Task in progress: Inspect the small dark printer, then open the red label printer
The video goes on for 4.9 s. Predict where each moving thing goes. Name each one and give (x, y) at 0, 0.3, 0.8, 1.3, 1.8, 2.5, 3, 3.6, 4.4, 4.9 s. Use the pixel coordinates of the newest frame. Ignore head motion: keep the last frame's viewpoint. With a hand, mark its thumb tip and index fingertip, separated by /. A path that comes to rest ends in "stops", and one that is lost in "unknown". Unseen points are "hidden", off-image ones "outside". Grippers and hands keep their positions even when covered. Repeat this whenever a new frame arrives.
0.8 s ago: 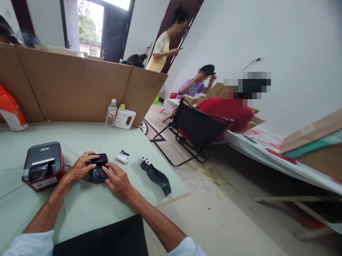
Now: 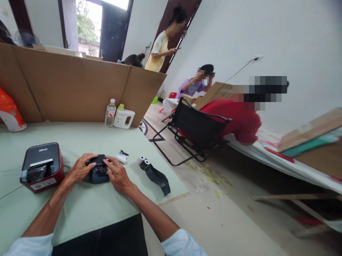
right hand: (110, 169)/(101, 160) (110, 170)/(101, 160) (109, 166)/(101, 158) (104, 160)/(104, 157) (104, 160)/(104, 156) (102, 168)/(103, 156) (102, 168)/(104, 156) (102, 160)/(103, 154) stops

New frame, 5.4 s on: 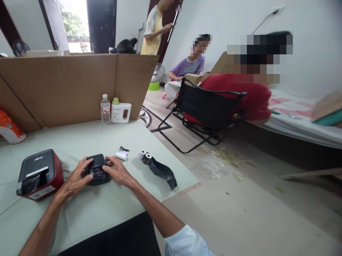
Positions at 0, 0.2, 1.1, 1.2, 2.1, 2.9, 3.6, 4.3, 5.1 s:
small dark portable printer: (97, 171) (96, 171) (98, 170) (101, 170) (102, 168) (122, 152) (121, 152) (119, 156) (119, 156)
red and black label printer: (41, 174) (41, 174) (41, 174) (41, 174) (41, 174) (41, 174) (41, 174) (41, 174) (52, 180)
white paper roll with black markings: (122, 154) (122, 154) (122, 154) (122, 154) (115, 149) (132, 169) (131, 170) (133, 173) (133, 173)
left hand: (93, 175)/(93, 160) (95, 188)/(94, 163) (96, 183)/(97, 159) (100, 184)/(100, 160) (102, 181)/(99, 158) (124, 165)/(122, 143) (122, 165)/(120, 144) (31, 190)/(21, 174) (49, 197)/(33, 179)
right hand: (103, 167)/(103, 158) (100, 177)/(100, 161) (114, 158)/(112, 151) (112, 167)/(110, 158) (115, 152)/(112, 147) (135, 174)/(130, 166) (130, 171)/(125, 166) (91, 189)/(84, 181) (58, 197)/(55, 175)

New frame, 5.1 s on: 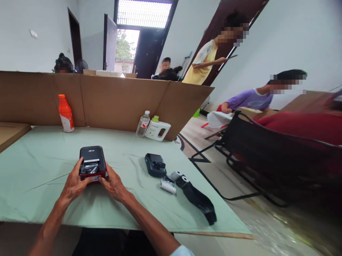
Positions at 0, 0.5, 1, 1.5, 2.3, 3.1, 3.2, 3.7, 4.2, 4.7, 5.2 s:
red and black label printer: (93, 164) (92, 165) (92, 164) (92, 164) (92, 164) (120, 171) stops
left hand: (93, 175)/(83, 157) (87, 172)/(90, 163) (85, 167)/(90, 165) (85, 168)/(92, 164) (85, 171)/(87, 158) (112, 185)/(112, 164) (112, 185)/(112, 167) (110, 183)/(112, 173) stops
right hand: (99, 178)/(100, 160) (100, 179)/(100, 160) (101, 177)/(99, 160) (101, 176)/(99, 159) (97, 176)/(99, 154) (127, 187)/(133, 162) (126, 187)/(132, 162) (122, 187)/(125, 164) stops

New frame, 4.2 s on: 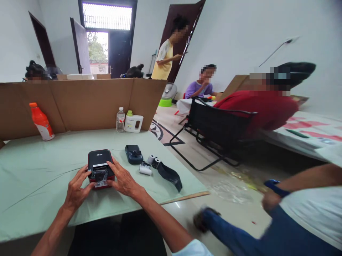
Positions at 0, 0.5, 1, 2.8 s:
left hand: (93, 181)/(93, 172) (94, 180)/(93, 173) (93, 181)/(93, 174) (93, 156)/(93, 146)
right hand: (106, 182)/(106, 161) (106, 183)/(107, 161) (106, 183)/(107, 159) (101, 174)/(97, 168)

